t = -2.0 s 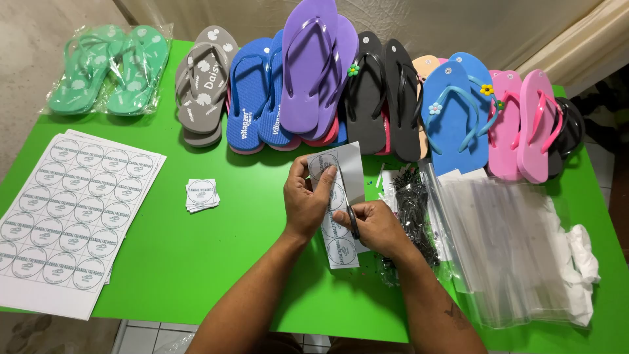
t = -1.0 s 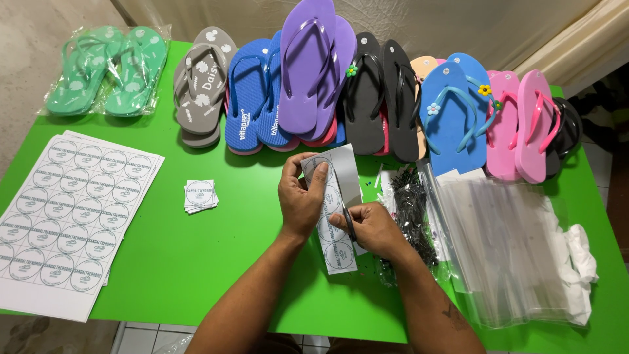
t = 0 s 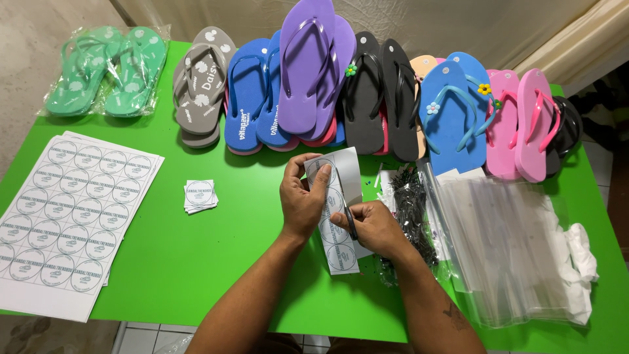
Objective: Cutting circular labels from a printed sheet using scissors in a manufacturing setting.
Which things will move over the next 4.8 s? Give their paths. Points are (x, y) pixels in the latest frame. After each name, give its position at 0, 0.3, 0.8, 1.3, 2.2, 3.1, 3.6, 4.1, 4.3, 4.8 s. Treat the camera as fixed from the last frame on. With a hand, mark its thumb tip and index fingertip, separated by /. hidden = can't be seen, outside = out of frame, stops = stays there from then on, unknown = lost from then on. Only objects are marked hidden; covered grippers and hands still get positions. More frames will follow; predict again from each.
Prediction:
strip of printed circular labels: (332, 214) (332, 215) (334, 215) (334, 215) (331, 219) (335, 225) stops
blank white paper strip: (353, 188) (353, 188) (354, 188) (355, 188) (349, 188) (351, 171) (351, 157) stops
left hand: (327, 167)/(319, 157) (327, 167)/(319, 156) (331, 170)/(321, 152) (332, 170)/(321, 151) (326, 169)/(317, 152) (334, 172)/(324, 154) (344, 177)/(334, 158) stops

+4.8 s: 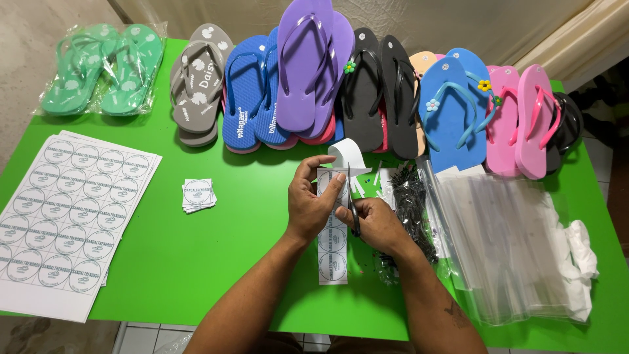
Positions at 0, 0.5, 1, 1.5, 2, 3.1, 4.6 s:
black-handled scissors: (353, 209) (352, 209) (351, 207) (351, 207) (357, 201) (400, 201) (418, 190)
strip of printed circular labels: (332, 227) (333, 227) (334, 227) (334, 227) (334, 226) (333, 221) (348, 165)
blank white paper strip: (348, 154) (345, 155) (345, 153) (346, 153) (357, 148) (407, 184) (407, 184)
left hand: (340, 177)/(333, 158) (339, 176)/(330, 158) (339, 175)/(331, 158) (338, 174)/(329, 157) (336, 174)/(327, 156) (340, 178)/(330, 151) (371, 204)/(376, 194)
right hand: (335, 209)/(356, 230) (335, 206)/(354, 229) (336, 204)/(355, 229) (335, 205)/(355, 230) (341, 195)/(357, 226) (363, 188)/(389, 176) (385, 182)/(411, 171)

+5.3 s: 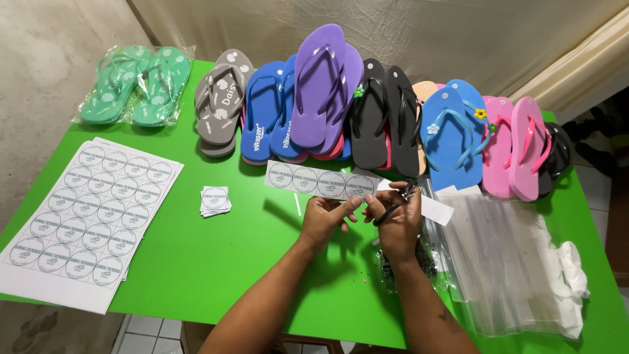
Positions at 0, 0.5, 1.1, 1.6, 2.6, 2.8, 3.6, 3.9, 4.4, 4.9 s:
black-handled scissors: (398, 201) (391, 200) (395, 198) (393, 197) (353, 220) stops
strip of printed circular labels: (322, 183) (314, 195) (314, 189) (301, 183) (301, 180) (303, 181) stops
left hand: (360, 202)/(357, 197) (365, 204)/(350, 173) (361, 199)/(350, 209) (345, 182)/(340, 194) (338, 191)/(331, 179) (342, 194)/(336, 182) (345, 192)/(346, 188) stops
right hand: (370, 196)/(392, 185) (363, 198)/(383, 186) (365, 196)/(388, 185) (372, 191)/(379, 185) (337, 228)/(336, 229) (343, 225)/(340, 229) (346, 222)/(342, 236) stops

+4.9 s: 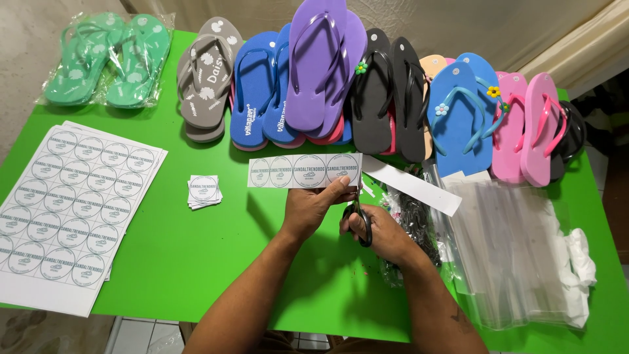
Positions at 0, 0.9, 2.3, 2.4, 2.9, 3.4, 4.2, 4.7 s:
right hand: (347, 211)/(344, 231) (342, 211)/(344, 231) stops

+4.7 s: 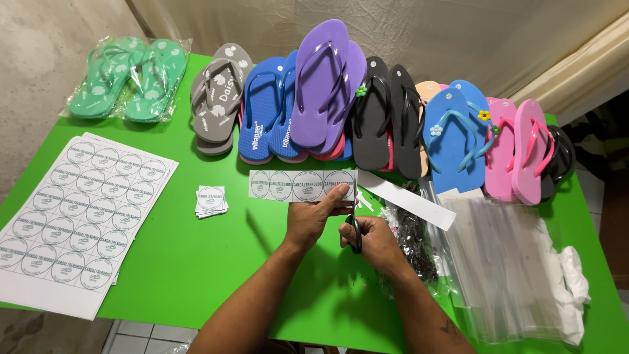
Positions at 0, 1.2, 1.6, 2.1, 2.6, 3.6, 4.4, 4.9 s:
black-handled scissors: (355, 223) (357, 221) (357, 221) (357, 220) (382, 207) (422, 208) (410, 207) (407, 205)
strip of printed circular labels: (303, 186) (306, 187) (306, 188) (306, 187) (311, 189) (379, 199) (371, 190) (355, 187)
left hand: (346, 191)/(345, 189) (354, 194)/(348, 190) (355, 196)/(349, 191) (352, 196)/(347, 189) (356, 194)/(350, 191) (344, 247)/(337, 239) (343, 187)/(342, 178) (326, 179)/(332, 171)
right hand: (338, 223)/(345, 244) (342, 221)/(346, 241) (341, 220)/(347, 241) (340, 220)/(347, 241) (390, 191)/(359, 215) (393, 195)/(419, 193) (380, 199)/(396, 188) (380, 198)/(399, 195)

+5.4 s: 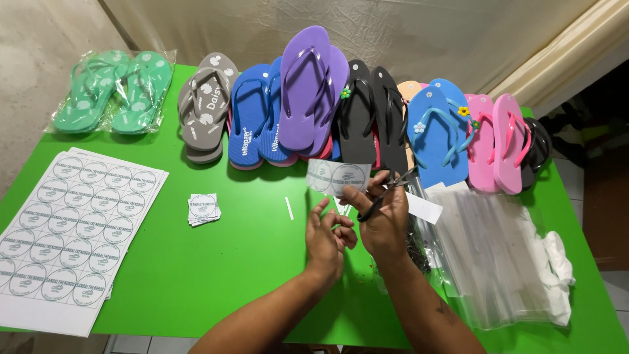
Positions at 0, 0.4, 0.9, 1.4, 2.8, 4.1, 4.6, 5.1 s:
black-handled scissors: (383, 194) (379, 204) (390, 205) (389, 205) (338, 238) (343, 227) (348, 223) (346, 222)
strip of printed circular labels: (338, 179) (314, 202) (325, 190) (311, 196) (307, 194) (285, 181) (301, 187) (301, 188)
left hand: (330, 208)/(326, 201) (347, 197)/(351, 214) (357, 207)/(353, 207) (349, 219)/(328, 174) (344, 193)/(346, 225) (322, 182)/(315, 174) (337, 191)/(336, 191) (336, 190)/(335, 190)
right hand: (351, 189)/(377, 181) (350, 209)/(371, 196) (361, 211)/(380, 193) (360, 212)/(375, 194) (321, 253)/(331, 250) (338, 234)/(330, 246) (342, 229)/(333, 242) (341, 229)/(335, 244)

